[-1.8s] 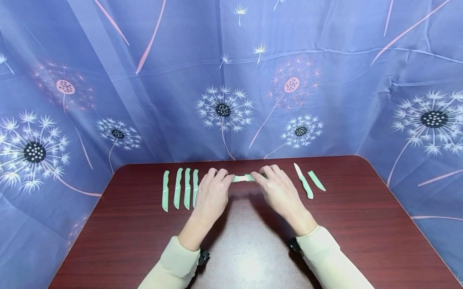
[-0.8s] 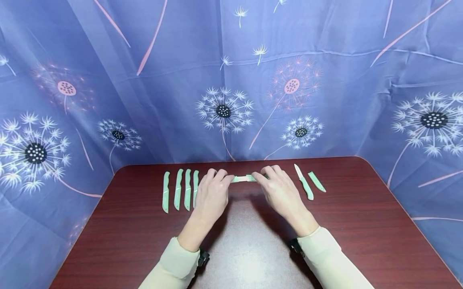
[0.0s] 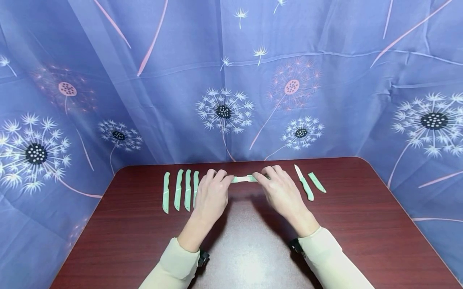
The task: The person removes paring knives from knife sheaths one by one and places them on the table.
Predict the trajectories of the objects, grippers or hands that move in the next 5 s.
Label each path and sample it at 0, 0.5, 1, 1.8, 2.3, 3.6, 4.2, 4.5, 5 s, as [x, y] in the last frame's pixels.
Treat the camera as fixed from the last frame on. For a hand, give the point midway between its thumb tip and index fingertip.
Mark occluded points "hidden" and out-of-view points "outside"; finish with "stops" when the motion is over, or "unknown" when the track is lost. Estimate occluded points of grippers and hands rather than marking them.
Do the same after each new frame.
paring knife with mint green handle: [238, 179] [238, 179] [237, 179] [236, 179] [235, 178] [240, 175] [257, 172] [265, 172] [270, 175]
mint green knife sheath: [255, 178] [255, 178] [255, 178] [256, 177] [257, 176] [271, 172] [282, 173] stops
left hand: [231, 179] [231, 178] [231, 179] [230, 179] [228, 179] [234, 180] [254, 181] [263, 179] [270, 177]
right hand: [262, 179] [262, 179] [260, 179] [260, 177] [261, 176] [277, 173] [288, 175] [288, 175] [290, 179]

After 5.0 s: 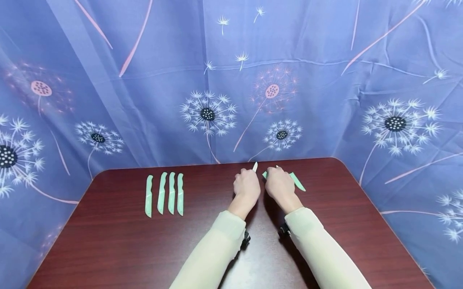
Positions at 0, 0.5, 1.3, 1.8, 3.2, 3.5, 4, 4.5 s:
left hand: [253, 177] [255, 178] [258, 177] [259, 180] [256, 181] [252, 177] [244, 180] [227, 183]
right hand: [272, 178] [272, 178] [274, 178] [272, 182] [271, 180] [268, 177] [260, 177] [249, 181]

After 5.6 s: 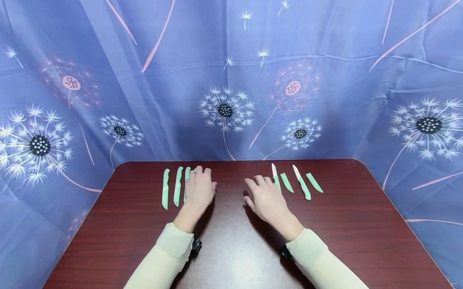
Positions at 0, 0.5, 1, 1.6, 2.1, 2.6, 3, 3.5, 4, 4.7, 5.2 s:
paring knife with mint green handle: hidden hidden hidden [201, 184] [207, 187] [209, 187] [210, 188] [211, 187] [211, 187] [215, 187] [219, 183]
mint green knife sheath: [197, 201] [197, 201] [197, 205] [204, 201] [212, 199] [214, 198] [217, 197] [219, 196] [219, 194] [225, 191] [229, 186]
left hand: [214, 177] [206, 174] [203, 171] [205, 171] [208, 173] [209, 173] [209, 173] [211, 177] [211, 182] [213, 186] [217, 184]
right hand: [248, 189] [241, 191] [240, 192] [234, 192] [223, 196] [218, 200] [220, 199] [224, 199] [225, 199] [232, 194] [236, 187]

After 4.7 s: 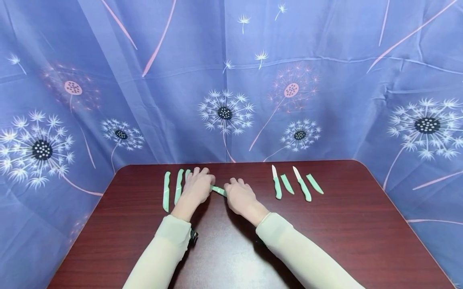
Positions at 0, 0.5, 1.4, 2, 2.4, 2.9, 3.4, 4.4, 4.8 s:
paring knife with mint green handle: [215, 189] [220, 185] [232, 182] [237, 185] stops
mint green knife sheath: [225, 193] [230, 187] [244, 182] [250, 185] stops
left hand: [213, 188] [217, 185] [228, 182] [233, 185] stops
right hand: [232, 196] [237, 189] [251, 182] [258, 185] stops

